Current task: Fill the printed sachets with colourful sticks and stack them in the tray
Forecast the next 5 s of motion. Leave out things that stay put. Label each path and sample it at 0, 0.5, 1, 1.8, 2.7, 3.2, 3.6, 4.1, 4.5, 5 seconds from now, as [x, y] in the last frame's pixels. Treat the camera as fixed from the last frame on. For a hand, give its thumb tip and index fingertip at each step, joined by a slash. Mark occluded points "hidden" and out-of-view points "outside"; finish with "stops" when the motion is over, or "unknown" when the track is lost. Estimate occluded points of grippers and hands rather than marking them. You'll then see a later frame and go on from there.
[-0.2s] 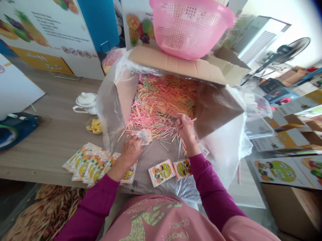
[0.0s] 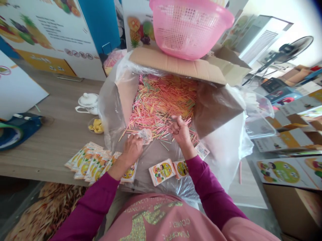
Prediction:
stack of filled printed sachets: [92, 163] [92, 163] [92, 163] [92, 163] [92, 163] [92, 163] [99, 172] [94, 172] [81, 187] [103, 174]
printed fruit sachet: [143, 135] [147, 137] [152, 140] [149, 140] [143, 155] [129, 166] hidden hidden hidden hidden
bunch of colourful sticks: [181, 124] [168, 132] [161, 137] hidden hidden hidden hidden hidden hidden hidden
left hand: [140, 143]/[142, 144] [152, 143]/[146, 148] [154, 146]/[152, 146] [153, 145]/[150, 148] [149, 156]/[150, 155] [125, 169]/[127, 158] [94, 157]/[87, 156] [102, 172]/[96, 166] [98, 186]/[85, 175] [113, 182]/[106, 159]
right hand: [179, 113]/[172, 118] [172, 119]/[151, 125] [159, 130]/[145, 138] [142, 134]/[135, 144] [144, 153]/[144, 155] [139, 174]/[136, 175] [121, 175]/[123, 170] [108, 176]/[111, 171] [96, 190]/[100, 172] [115, 183]/[106, 158]

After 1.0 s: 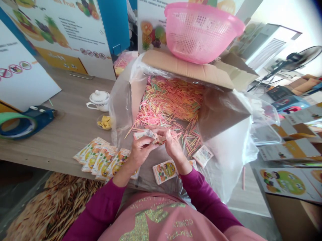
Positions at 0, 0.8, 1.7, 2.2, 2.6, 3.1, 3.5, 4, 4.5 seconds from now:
stack of filled printed sachets: [101, 158] [101, 158] [101, 158] [101, 158] [105, 166] [101, 165] [90, 178] [111, 168] [109, 165]
printed fruit sachet: [157, 139] [155, 138] [148, 152] [133, 162] hidden hidden hidden hidden hidden
left hand: [160, 144]/[157, 144] [159, 143]/[155, 147] [154, 154]/[155, 153] [130, 165]/[133, 155] [101, 152]/[93, 150] [108, 167]/[102, 161] [104, 180]/[92, 168] [118, 177]/[113, 154] [120, 175]/[111, 151]
right hand: [167, 128]/[152, 136] [151, 131]/[142, 141] [151, 150]/[150, 153] [142, 172]/[139, 172] [125, 171]/[127, 167] [113, 171]/[116, 166] [102, 183]/[106, 167] [120, 177]/[113, 153] [113, 171]/[109, 156]

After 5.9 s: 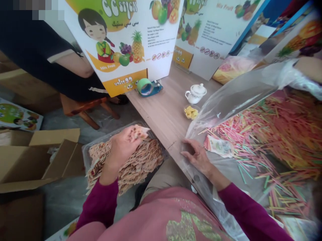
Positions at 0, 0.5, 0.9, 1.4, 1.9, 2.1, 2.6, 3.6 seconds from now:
stack of filled printed sachets: [137, 134] [145, 138] [146, 141] [145, 137] hidden hidden hidden hidden
white ceramic cup lid: [199, 89] [199, 89] [199, 89] [199, 89] [199, 89] [199, 89] [199, 89] [174, 110]
left hand: [143, 137]/[140, 130] [148, 139]/[148, 134] [148, 142]/[151, 138] [150, 140]/[150, 135] [140, 131]/[139, 130] [135, 125]/[136, 127] [193, 89]/[188, 90] [174, 111]/[170, 113]
right hand: [181, 151]/[183, 141] [182, 150]/[181, 142] [182, 150]/[181, 142] [183, 151]/[179, 145] [188, 158]/[183, 154] [196, 159]/[192, 157] [221, 167]/[214, 165] [216, 165]/[209, 163]

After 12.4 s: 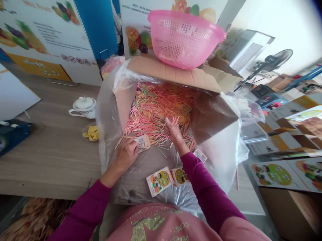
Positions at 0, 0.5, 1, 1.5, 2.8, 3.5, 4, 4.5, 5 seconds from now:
printed fruit sachet: [139, 143] [139, 143] [154, 142] [154, 147] [105, 159] stops
printed fruit sachet: hidden hidden hidden [135, 142] [135, 142] [139, 140] [143, 140] [150, 141] [150, 141]
bunch of colourful sticks: hidden [176, 128] [171, 132] hidden hidden hidden hidden hidden hidden
bunch of colourful sticks: hidden hidden hidden hidden [165, 130] [166, 134] [171, 126] [167, 131] [170, 132]
left hand: [136, 146]/[138, 150] [136, 146]/[136, 150] [159, 145]/[154, 147] [163, 152]/[160, 148] [139, 149]/[141, 151] [138, 149]/[140, 152] [148, 143]/[145, 147] [156, 143]/[151, 145] [156, 144]/[153, 145]

